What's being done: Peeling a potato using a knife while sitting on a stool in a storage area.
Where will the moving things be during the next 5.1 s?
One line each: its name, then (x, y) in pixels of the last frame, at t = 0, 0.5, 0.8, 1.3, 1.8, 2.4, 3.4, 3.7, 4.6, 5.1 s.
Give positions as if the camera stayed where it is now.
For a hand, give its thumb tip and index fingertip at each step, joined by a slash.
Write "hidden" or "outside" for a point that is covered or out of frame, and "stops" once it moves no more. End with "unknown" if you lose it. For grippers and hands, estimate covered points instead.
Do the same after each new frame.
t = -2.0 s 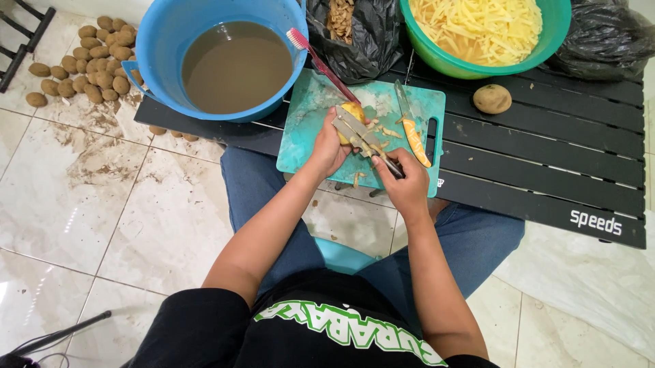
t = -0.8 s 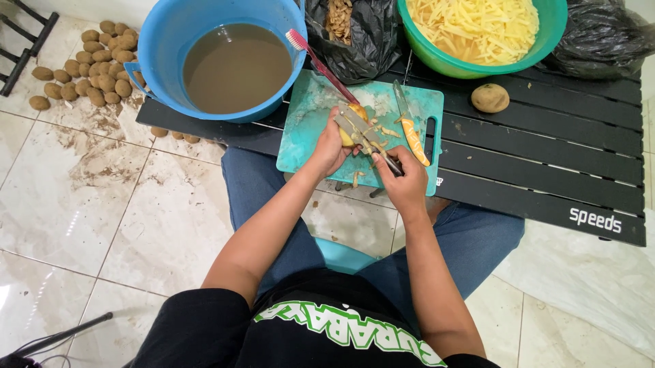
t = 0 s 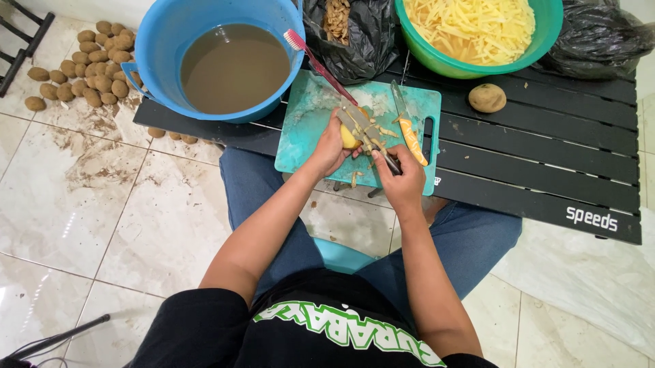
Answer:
partly peeled potato: (351, 134) (353, 136) (354, 138) (357, 137) (359, 133) (344, 121) (372, 144) (377, 155) (348, 125) (355, 113)
black-handled peeling knife: (368, 138) (371, 135) (373, 135) (375, 134) (405, 114) (409, 117) (394, 126) (399, 122) (416, 122) (377, 131)
left hand: (339, 107)/(359, 122) (344, 116)/(357, 120) (347, 118)/(361, 121) (349, 118)/(363, 119) (348, 114)/(365, 121) (340, 113)/(338, 108) (379, 158)/(384, 129) (380, 168)/(390, 140) (347, 118)/(345, 107) (348, 96)/(358, 104)
right hand: (376, 150)/(385, 161) (377, 149)/(386, 160) (378, 149)/(387, 160) (380, 147)/(387, 161) (405, 140)/(407, 150) (414, 146)/(421, 141) (399, 153)/(404, 151) (404, 148)/(408, 147) (410, 150)/(416, 146) (383, 152)/(388, 148)

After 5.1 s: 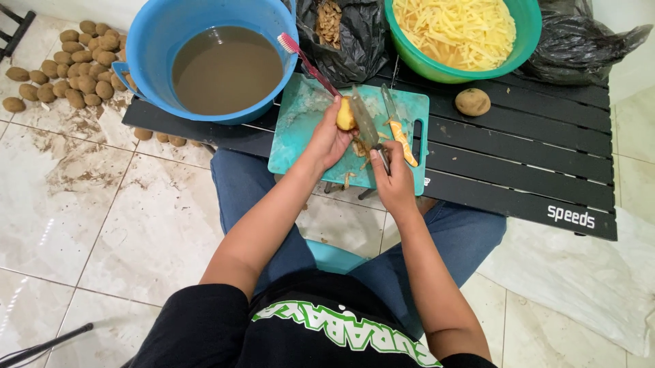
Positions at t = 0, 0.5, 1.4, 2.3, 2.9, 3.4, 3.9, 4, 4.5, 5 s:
partly peeled potato: (347, 114) (351, 114) (356, 127) (344, 118) (346, 123) (350, 122) (353, 124) (354, 124) (357, 126) (356, 129)
black-handled peeling knife: (369, 132) (362, 138) (387, 123) (366, 137) (367, 137) (366, 137) (359, 146) (358, 146) (360, 144) (361, 139)
left hand: (341, 97)/(350, 106) (332, 105)/(354, 109) (349, 111)/(357, 122) (336, 102)/(341, 108) (340, 105)/(347, 112) (339, 108)/(349, 112) (339, 113)/(356, 116) (340, 113)/(355, 115) (343, 113)/(356, 112) (346, 115)/(355, 109)
right hand: (375, 152)/(379, 148) (363, 155)/(375, 152) (388, 145)/(390, 147) (369, 154)/(379, 151) (369, 154)/(379, 152) (370, 156)/(379, 151) (363, 161)/(371, 133) (363, 161)/(369, 134) (363, 160)/(370, 134) (365, 157)/(380, 149)

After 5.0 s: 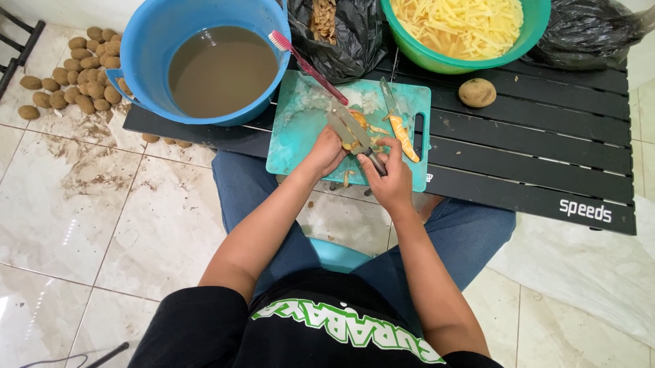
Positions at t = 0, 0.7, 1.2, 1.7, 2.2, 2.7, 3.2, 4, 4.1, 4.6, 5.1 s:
partly peeled potato: (355, 128) (345, 119) (344, 116) (346, 121) (348, 135) (352, 139) (360, 139) (347, 119) (347, 118) (351, 119) (353, 120)
black-handled peeling knife: (358, 138) (378, 120) (353, 142) (355, 139) (362, 132) (369, 125) (383, 112) (357, 143) (357, 143) (360, 138) (361, 137)
left hand: (344, 114)/(354, 107) (337, 104)/(351, 101) (327, 106)/(349, 112) (330, 103)/(347, 117) (341, 112)/(349, 107) (350, 117)/(355, 111) (356, 120)/(364, 114) (330, 114)/(341, 120) (329, 112)/(340, 118) (331, 111)/(342, 117) (334, 111)/(349, 113)
right hand: (362, 156)/(377, 148) (382, 143)/(382, 151) (357, 155)/(368, 159) (357, 153)/(368, 159) (365, 147)/(372, 155) (371, 143)/(375, 152) (388, 132)/(386, 147) (361, 160)/(372, 163) (360, 160)/(374, 162) (363, 154)/(373, 160) (363, 154)/(373, 159)

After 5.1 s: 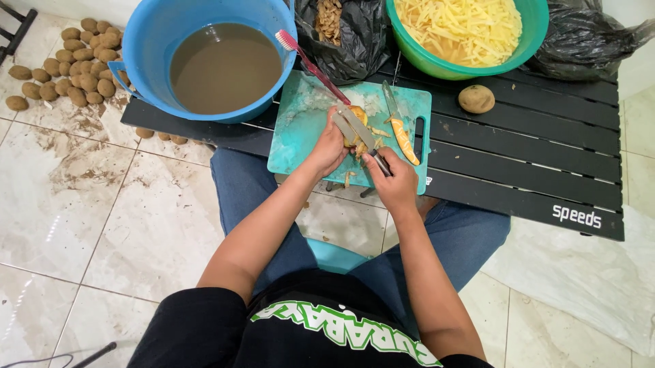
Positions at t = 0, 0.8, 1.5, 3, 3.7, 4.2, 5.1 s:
partly peeled potato: (356, 122) (353, 128) (351, 135) (346, 123) (353, 140) (363, 141) (348, 129)
black-handled peeling knife: (364, 139) (373, 128) (370, 131) (364, 139) (372, 132) (385, 122) (366, 139)
left hand: (338, 113)/(352, 115) (345, 115)/(350, 104) (344, 118)/(347, 115) (334, 110)/(341, 109) (349, 118)/(355, 113) (358, 124)/(368, 117) (333, 113)/(347, 105)
right hand: (366, 156)/(375, 162) (379, 145)/(382, 157) (373, 149)/(379, 160) (368, 155)/(377, 165) (374, 148)/(379, 159) (389, 138)/(388, 157) (370, 153)/(378, 163)

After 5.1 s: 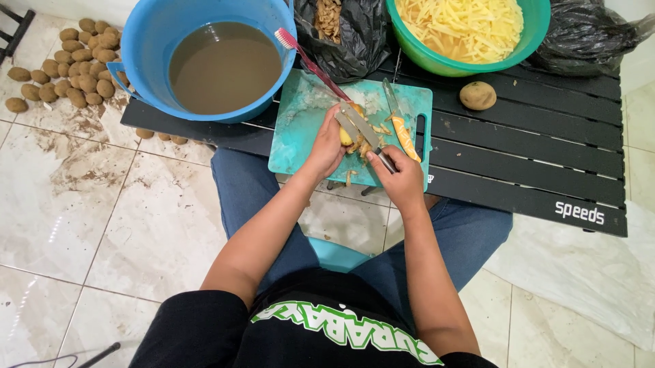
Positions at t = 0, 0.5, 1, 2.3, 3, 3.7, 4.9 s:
black-handled peeling knife: (367, 137) (371, 134) (363, 137) (388, 119) (363, 139) (363, 142) (370, 134)
left hand: (333, 111)/(347, 103) (332, 110)/(344, 104) (332, 108)/(345, 105) (346, 115)/(361, 109) (334, 107)/(348, 110) (329, 112)/(342, 106) (339, 116)/(352, 114)
right hand: (371, 151)/(379, 161) (376, 151)/(382, 161) (368, 154)/(378, 164) (389, 140)/(390, 158) (366, 158)/(377, 167) (369, 159)/(379, 169) (373, 151)/(381, 164)

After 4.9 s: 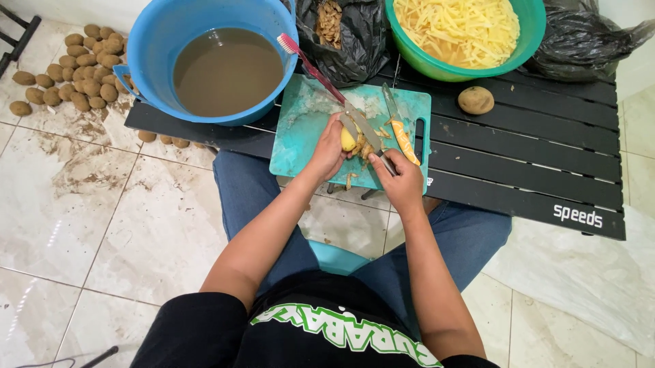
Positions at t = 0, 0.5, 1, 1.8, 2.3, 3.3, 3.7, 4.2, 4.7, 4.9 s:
partly peeled potato: (349, 137) (346, 129) (343, 120) (348, 123) (350, 125) (350, 126) (351, 126) (361, 133) (352, 124) (352, 122)
black-handled peeling knife: (369, 137) (392, 123) (381, 126) (368, 137) (371, 136) (371, 135) (370, 135) (380, 131) (371, 137) (370, 138)
left hand: (339, 119)/(352, 117) (337, 112)/(353, 116) (333, 108)/(353, 118) (345, 99)/(349, 116) (349, 102)/(349, 116) (347, 97)/(343, 118) (346, 102)/(340, 121) (356, 116)/(352, 126) (346, 97)/(350, 110) (339, 104)/(347, 112)
right hand: (373, 153)/(381, 167) (393, 143)/(392, 160) (383, 149)/(387, 163) (372, 156)/(380, 168) (373, 154)/(383, 167) (372, 153)/(382, 167) (373, 153)/(382, 167) (379, 148)/(386, 164) (374, 155)/(382, 168) (371, 156)/(382, 169)

